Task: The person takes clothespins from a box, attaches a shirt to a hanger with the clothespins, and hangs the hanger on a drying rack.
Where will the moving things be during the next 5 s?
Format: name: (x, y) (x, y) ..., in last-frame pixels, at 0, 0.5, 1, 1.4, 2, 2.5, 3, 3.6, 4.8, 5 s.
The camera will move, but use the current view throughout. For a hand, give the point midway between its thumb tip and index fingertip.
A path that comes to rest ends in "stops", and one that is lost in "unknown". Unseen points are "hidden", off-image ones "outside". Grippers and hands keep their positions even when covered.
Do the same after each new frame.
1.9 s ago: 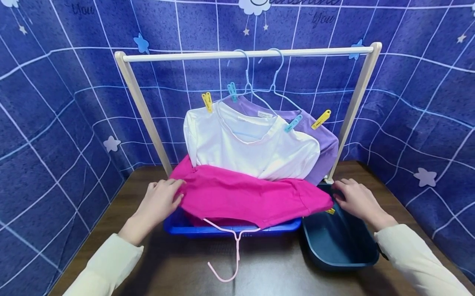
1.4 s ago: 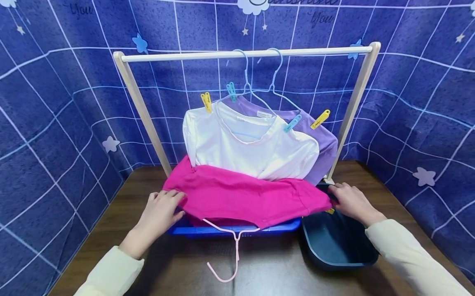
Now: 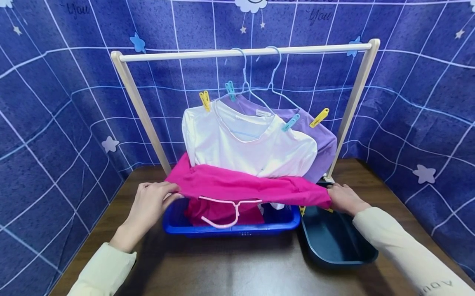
pink wire hanger: (237, 205) (236, 179) (234, 170) (234, 167) (233, 165) (234, 165) (233, 164) stops
yellow clothespin: (329, 210) (329, 210) hidden hidden hidden (330, 185) (332, 178) (340, 173) (296, 167) (291, 167)
left hand: (176, 195) (175, 186) (176, 182) (177, 182) (177, 179) stops
right hand: (320, 202) (318, 200) (315, 202) (315, 203) (318, 196) (323, 187) (326, 178) (334, 175) (299, 166) (293, 166)

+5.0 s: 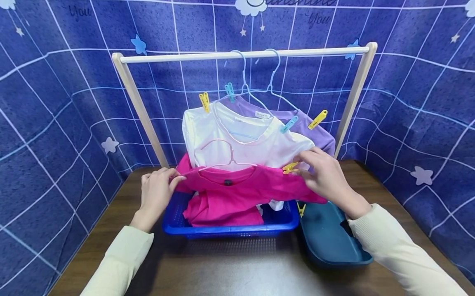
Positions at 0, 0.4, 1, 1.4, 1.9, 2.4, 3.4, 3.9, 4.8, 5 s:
right hand: (292, 167) (288, 166) (285, 166) (282, 166) (295, 166) (316, 173) (324, 196) (318, 202) (307, 208) (306, 210)

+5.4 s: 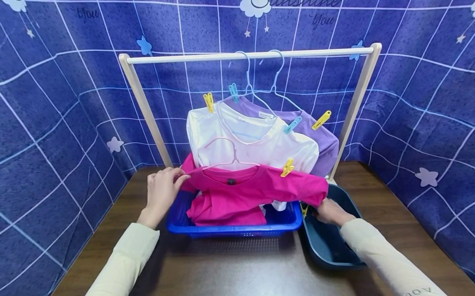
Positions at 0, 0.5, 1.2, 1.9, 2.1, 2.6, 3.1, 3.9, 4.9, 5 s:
yellow clothespin: (305, 211) (309, 213) (318, 210) (330, 199) (332, 192) (338, 184) (335, 176) (311, 175) (251, 189) (245, 187)
right hand: (309, 212) (309, 212) (319, 209) (324, 200) (324, 195) (332, 185) (327, 176) (306, 179) (242, 189) (237, 188)

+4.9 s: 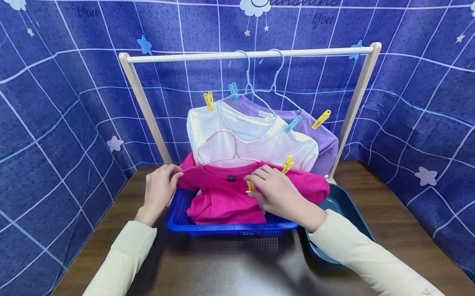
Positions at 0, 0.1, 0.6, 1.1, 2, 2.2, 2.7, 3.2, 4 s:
pink T-shirt: (236, 190) (235, 190) (230, 199) (231, 197) (225, 196) (224, 196) (223, 196) (229, 196) (236, 190)
yellow clothespin: (250, 187) (245, 186) (222, 178) (201, 164) (191, 158) (191, 159) (190, 162) (194, 162) (194, 163)
right hand: (242, 187) (236, 187) (215, 181) (198, 165) (187, 157) (187, 158) (187, 161) (194, 161) (241, 170)

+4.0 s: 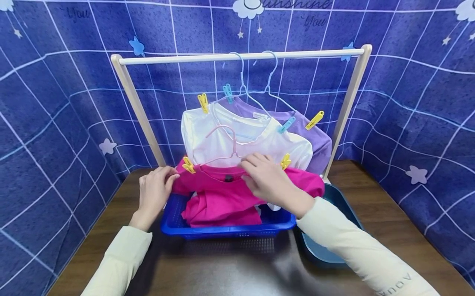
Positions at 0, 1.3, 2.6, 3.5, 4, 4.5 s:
pink T-shirt: (232, 192) (233, 190) (229, 181) (223, 161) (221, 154) (221, 155)
pink wire hanger: (235, 153) (234, 154) (225, 131) (217, 89) (214, 77) (211, 81)
yellow clothespin: (286, 162) (284, 163) (279, 146) (271, 109) (266, 97) (262, 97)
yellow clothespin: (189, 165) (188, 166) (179, 145) (168, 107) (164, 95) (164, 99)
left hand: (173, 174) (173, 174) (162, 156) (151, 120) (146, 107) (145, 113)
right hand: (236, 171) (300, 175) (307, 163) (299, 128) (295, 117) (292, 116)

